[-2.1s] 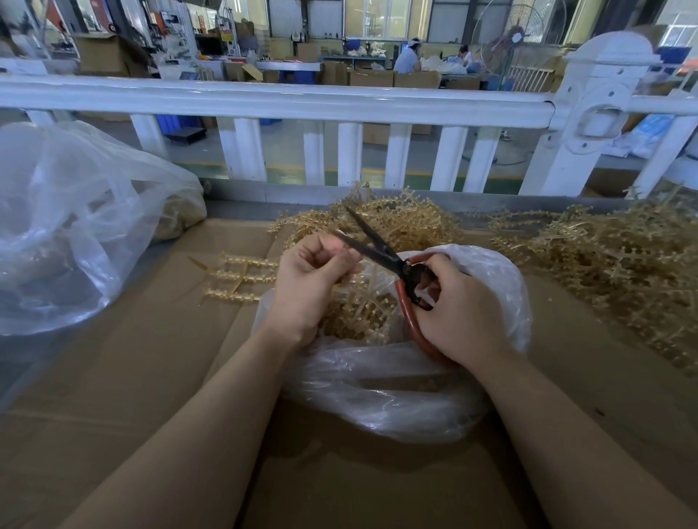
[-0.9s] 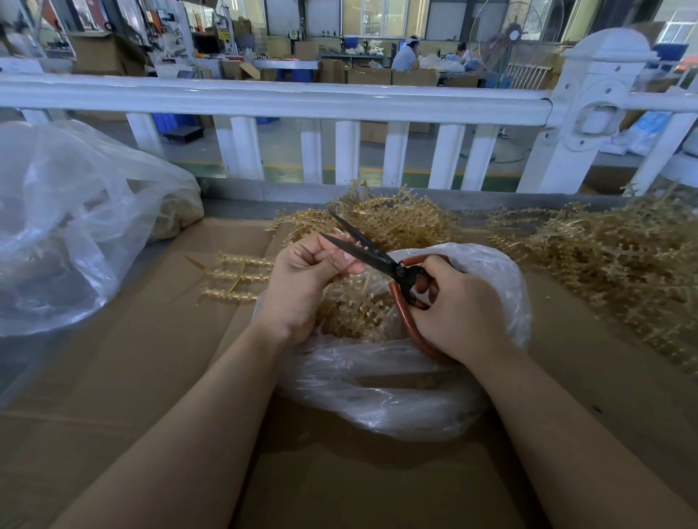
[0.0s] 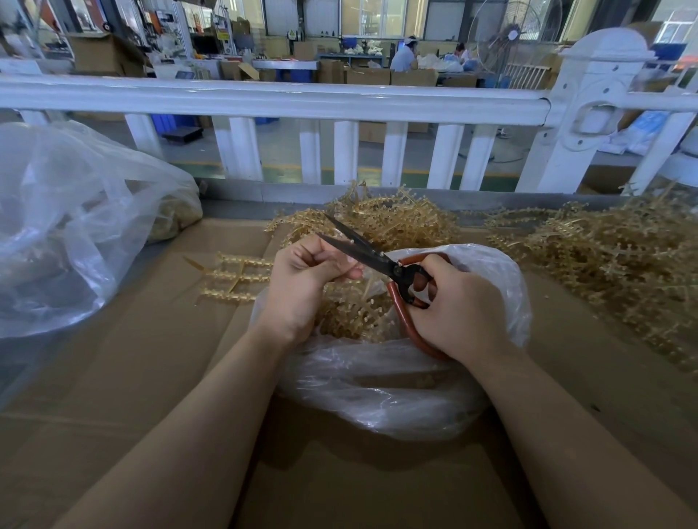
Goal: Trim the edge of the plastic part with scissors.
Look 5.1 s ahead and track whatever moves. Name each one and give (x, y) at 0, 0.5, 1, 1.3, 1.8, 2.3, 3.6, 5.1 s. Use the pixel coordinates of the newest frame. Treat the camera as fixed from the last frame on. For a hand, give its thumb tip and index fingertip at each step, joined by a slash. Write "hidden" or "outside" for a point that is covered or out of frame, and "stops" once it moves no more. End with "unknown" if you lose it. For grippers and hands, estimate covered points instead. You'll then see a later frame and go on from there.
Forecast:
red-handled scissors: (401, 274) (402, 275) (400, 273) (408, 258) (425, 246) (404, 256) (419, 243) (400, 273)
gold plastic sprig: (353, 278) (352, 278) (352, 277) (354, 273) (363, 272) (361, 270) (356, 248) (329, 231)
left hand: (351, 264)/(355, 261) (354, 260)/(358, 263) (353, 260)/(352, 264) (348, 254)/(349, 249) (350, 253)/(350, 244) (363, 249)/(351, 229) (388, 277)/(387, 281) (354, 246)/(342, 275)
right hand: (395, 285)/(411, 277) (395, 287)/(413, 281) (393, 285)/(420, 290) (401, 268)/(406, 278) (401, 280)/(401, 266) (387, 279)/(389, 283) (387, 270)/(390, 265) (378, 289)/(398, 272)

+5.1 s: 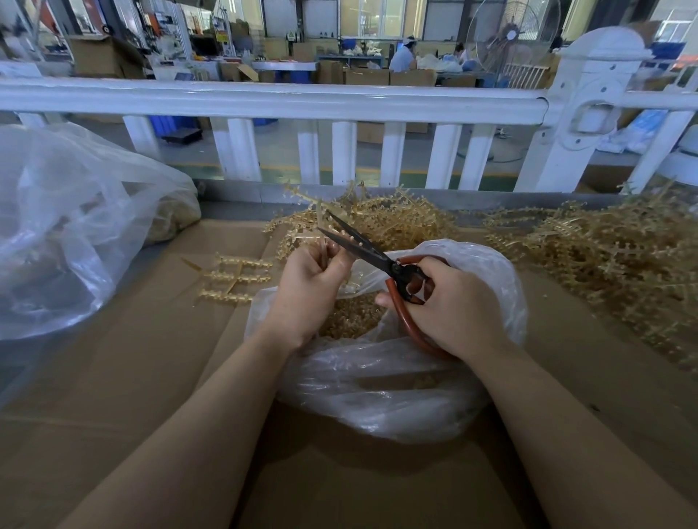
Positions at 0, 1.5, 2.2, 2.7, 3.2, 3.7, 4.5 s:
gold plastic sprig: (327, 231) (341, 228) (347, 227) (350, 228) (334, 220) (335, 246) (337, 251)
left hand: (352, 246)/(340, 275) (359, 262)/(348, 280) (365, 263)/(366, 271) (350, 248)/(357, 250) (325, 238)/(333, 232) (350, 254)/(355, 260) (345, 254)/(353, 252)

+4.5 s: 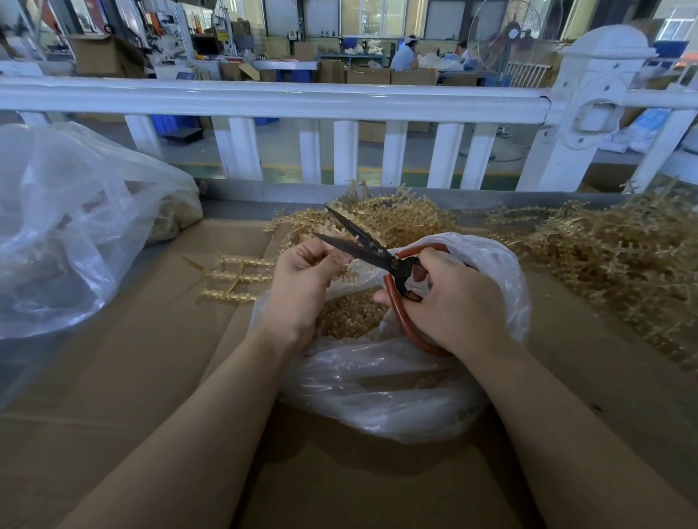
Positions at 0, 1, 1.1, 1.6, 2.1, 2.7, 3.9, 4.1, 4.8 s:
gold plastic sprig: (338, 251) (342, 258) (342, 259) (343, 259) (348, 270) (347, 275) stops
left hand: (346, 254)/(353, 252) (349, 254)/(356, 260) (351, 252)/(356, 257) (337, 245)/(340, 249) (347, 252)/(347, 260) (351, 253)/(353, 265) (350, 255)/(356, 256) (349, 255)/(347, 248) (349, 255)/(343, 243)

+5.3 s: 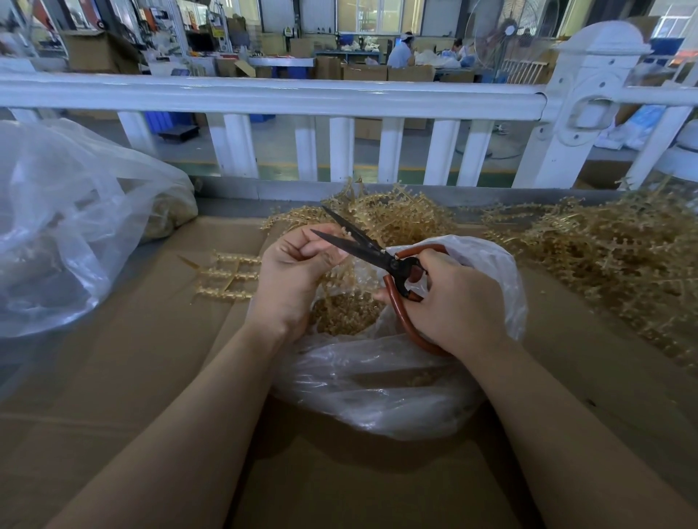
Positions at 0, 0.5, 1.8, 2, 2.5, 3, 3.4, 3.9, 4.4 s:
red-handled scissors: (397, 267) (397, 268) (400, 262) (403, 253) (420, 238) (425, 235) (422, 236) (422, 237) (401, 258)
gold plastic sprig: (346, 273) (346, 272) (350, 269) (359, 272) (365, 250) (381, 239) (388, 235) (384, 235) (348, 229)
left hand: (345, 257)/(342, 238) (353, 254)/(346, 254) (348, 255)/(342, 241) (361, 261)/(353, 251) (353, 238)/(327, 226) (389, 275)/(385, 280) (376, 257)/(382, 264) (373, 271)/(375, 256) (346, 247)/(339, 233)
right hand: (375, 284)/(408, 277) (378, 283)/(405, 279) (374, 284)/(392, 271) (379, 272)/(389, 270) (389, 262)/(393, 260) (393, 256)/(400, 252) (392, 257)/(399, 257) (392, 257)/(398, 251) (372, 280)/(394, 267)

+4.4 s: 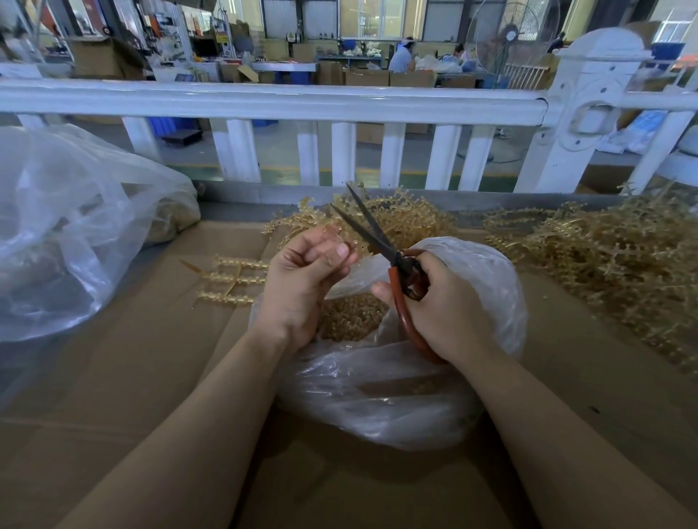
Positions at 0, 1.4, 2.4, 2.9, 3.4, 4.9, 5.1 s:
red-handled scissors: (401, 263) (394, 276) (395, 273) stops
gold plastic sprig: (349, 235) (334, 229) (333, 232) stops
left hand: (347, 253)/(340, 238) (342, 252)/(332, 243) (352, 261)/(346, 261) (348, 258)/(350, 250) (347, 257)/(347, 251) (355, 260)/(347, 260) (350, 262)/(343, 260)
right hand: (373, 285)/(394, 272) (370, 291)/(395, 286) (370, 290)/(400, 276) (370, 291)/(402, 288) (372, 292)/(397, 283) (370, 291)/(408, 291) (369, 289)/(415, 293)

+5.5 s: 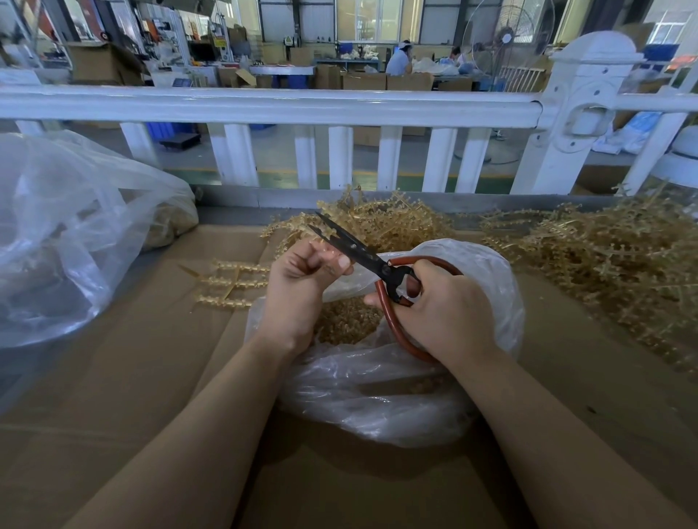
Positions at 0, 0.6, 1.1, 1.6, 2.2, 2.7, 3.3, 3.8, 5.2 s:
red-handled scissors: (390, 274) (400, 269) (398, 271) (403, 267) (384, 284) (392, 275) stops
gold plastic sprig: (329, 238) (343, 234) (347, 243) (331, 236) (330, 231) (337, 240) stops
left hand: (346, 264)/(341, 260) (344, 263)/(339, 226) (341, 259)/(342, 250) (331, 249)/(327, 242) (325, 248)/(318, 237) (340, 257)/(332, 247) (339, 259)/(331, 257) (339, 256)/(328, 249) (336, 256)/(329, 237)
right hand: (366, 292)/(411, 298) (377, 285)/(396, 270) (376, 285)/(395, 273) (384, 279)/(408, 277) (361, 306)/(387, 291) (369, 292)/(397, 284) (368, 294)/(397, 289) (366, 295)/(398, 291) (365, 296)/(407, 298)

